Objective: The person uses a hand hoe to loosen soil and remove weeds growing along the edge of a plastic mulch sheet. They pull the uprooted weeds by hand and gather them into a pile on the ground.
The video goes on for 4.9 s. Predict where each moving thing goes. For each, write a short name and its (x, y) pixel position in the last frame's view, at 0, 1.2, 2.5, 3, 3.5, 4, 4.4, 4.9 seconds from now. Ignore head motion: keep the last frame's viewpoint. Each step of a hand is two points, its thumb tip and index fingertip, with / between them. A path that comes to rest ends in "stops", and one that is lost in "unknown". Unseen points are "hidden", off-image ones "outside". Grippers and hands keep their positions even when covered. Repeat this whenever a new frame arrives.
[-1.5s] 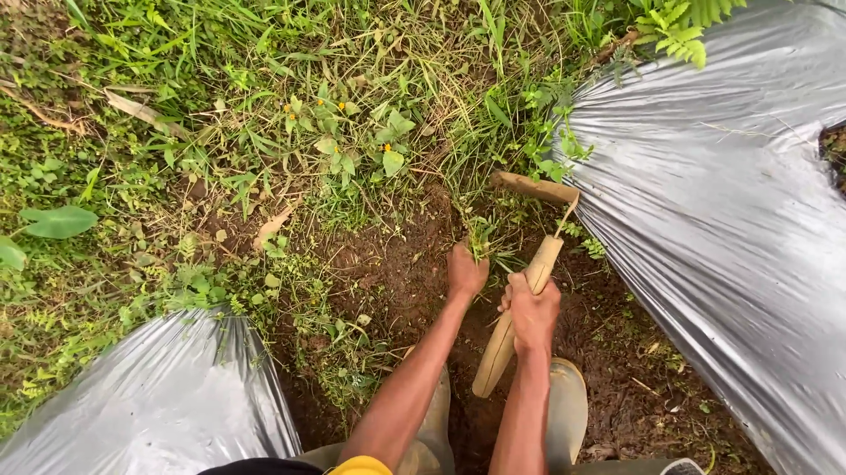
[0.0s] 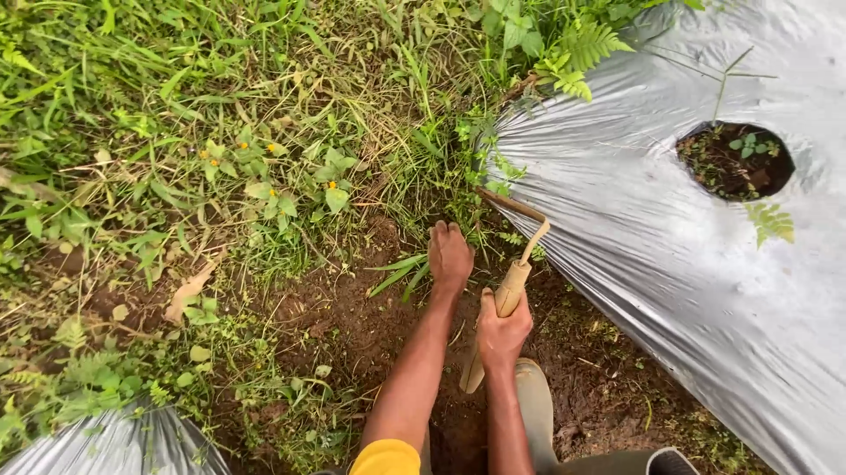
hand hoe with wooden handle: (513, 284) (467, 279) (477, 261) (471, 276) (467, 268) (483, 290) (494, 299) (489, 307)
bunch of uprooted green weeds: (420, 268) (425, 261) (423, 260) (425, 267) (423, 271) (440, 281) (448, 275) (451, 275)
left hand: (473, 246)/(454, 228) (457, 252)/(451, 238) (428, 266)/(412, 246) (432, 265)/(414, 248) (429, 271)/(412, 251) (453, 280)/(435, 261) (465, 266)/(449, 241) (461, 273)/(447, 254)
right hand: (489, 292)/(492, 304) (451, 301)/(469, 292) (460, 274)/(463, 280) (451, 287)/(454, 292) (445, 284)/(450, 289) (465, 306)/(464, 317) (473, 310)/(475, 315) (473, 319)/(474, 323)

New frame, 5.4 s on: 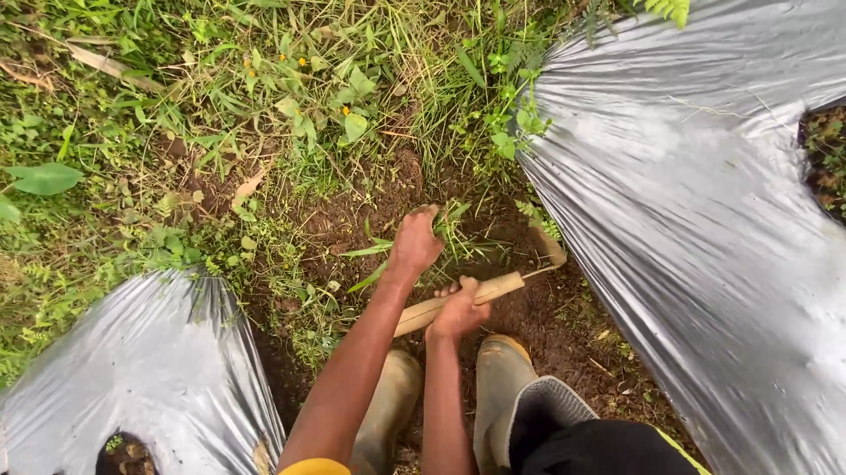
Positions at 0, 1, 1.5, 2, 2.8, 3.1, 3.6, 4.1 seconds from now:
hand hoe with wooden handle: (489, 290) (465, 283) (432, 301) (427, 306) (441, 311) (412, 309) (417, 304) (431, 300)
bunch of uprooted green weeds: (439, 241) (432, 243) (413, 260) (390, 268) stops
left hand: (440, 243)/(439, 222) (422, 241)/(431, 222) (399, 265)/(417, 243) (365, 268)/(393, 244) (373, 265)/(395, 254) (375, 275)/(390, 256) (383, 271)/(401, 254) (378, 257)/(390, 228)
right hand: (461, 279)/(465, 283) (442, 270)/(444, 272) (415, 296)/(411, 298) (415, 310)/(412, 311) (426, 294)/(429, 296) (391, 306)/(393, 307) (401, 300)/(397, 301) (410, 295)/(409, 299)

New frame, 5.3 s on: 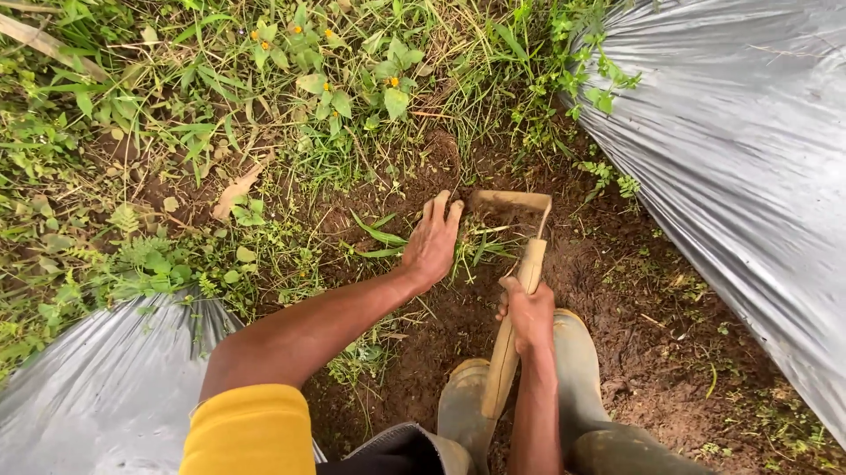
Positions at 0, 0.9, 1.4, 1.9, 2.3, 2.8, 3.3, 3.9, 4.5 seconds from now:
hand hoe with wooden handle: (527, 277) (564, 265) (569, 260) (546, 268) (552, 269) (537, 291) (581, 294) (553, 289) (487, 263)
bunch of uprooted green weeds: (463, 245) (466, 248) (466, 249) (465, 249) (466, 247) (470, 248) (464, 255) (407, 294) (395, 309)
left hand: (431, 237)/(453, 209) (460, 244)/(477, 236) (464, 244)/(476, 236) (461, 243)/(473, 235) (458, 243)/(473, 236) (456, 238)/(492, 204) (464, 247)/(492, 240) (436, 305)/(450, 297) (430, 238)/(403, 220)
right hand: (510, 281)/(507, 285) (542, 263)/(534, 271) (550, 256)/(542, 260) (530, 271)/(524, 276) (536, 276)/(534, 281) (520, 297)/(520, 300) (559, 291)/(554, 293) (529, 282)/(525, 292) (472, 265)/(468, 278)

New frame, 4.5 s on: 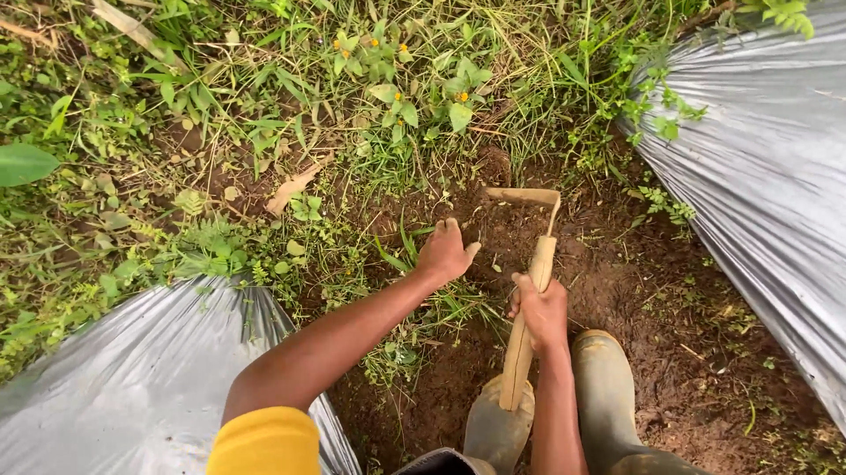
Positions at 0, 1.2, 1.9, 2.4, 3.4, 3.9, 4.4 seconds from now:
hand hoe with wooden handle: (538, 273) (569, 320) (626, 320) (584, 342) (610, 342) (563, 352) (494, 382)
bunch of uprooted green weeds: (436, 301) (436, 301) (436, 301) (436, 312) (459, 319) (431, 340) (425, 353)
left hand: (480, 245)/(453, 226) (556, 258)/(545, 218) (551, 265)/(534, 256) (527, 316)/(523, 292) (522, 306)/(532, 287) (459, 311)/(468, 283) (454, 309)/(467, 283)
right hand: (523, 274)/(517, 286) (554, 332)/(551, 339) (621, 339)/(620, 347) (574, 334)/(567, 343) (592, 329)/(588, 335) (543, 337)/(541, 340) (479, 382)/(477, 387)

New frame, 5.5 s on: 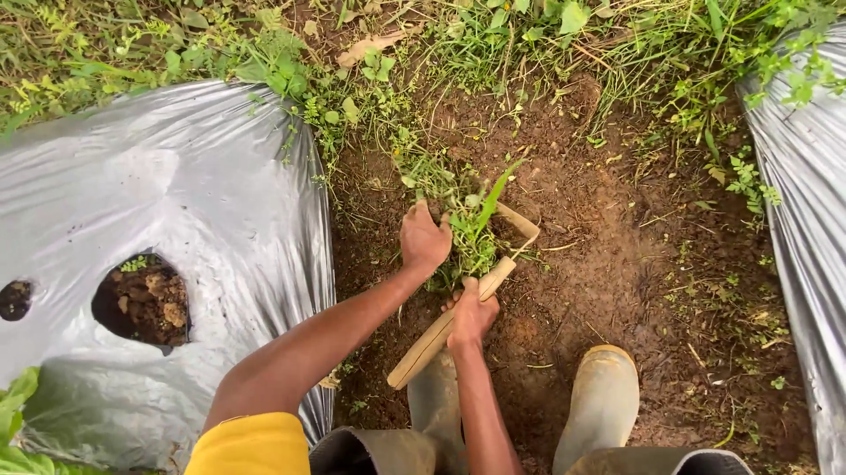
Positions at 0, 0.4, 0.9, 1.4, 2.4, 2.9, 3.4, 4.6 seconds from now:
hand hoe with wooden handle: (482, 288) (506, 287) (512, 281) (510, 282) (519, 303) (511, 306) (517, 306) (527, 305)
bunch of uprooted green weeds: (465, 237) (460, 239) (463, 240) (456, 239) (511, 241) (503, 240) (500, 240) (494, 239)
left hand: (448, 217)/(429, 207) (424, 176)/(418, 160) (417, 176)/(429, 163) (419, 212)/(418, 205) (460, 228)/(453, 216) (437, 218)/(433, 217) (450, 268)/(447, 254) (424, 260)/(424, 246)
right hand: (472, 287)/(471, 292) (492, 277)/(492, 282) (496, 275)/(498, 278) (512, 282)/(508, 287) (513, 287)/(508, 296) (506, 286)/(501, 296) (510, 287)/(507, 296) (523, 284)/(519, 291)

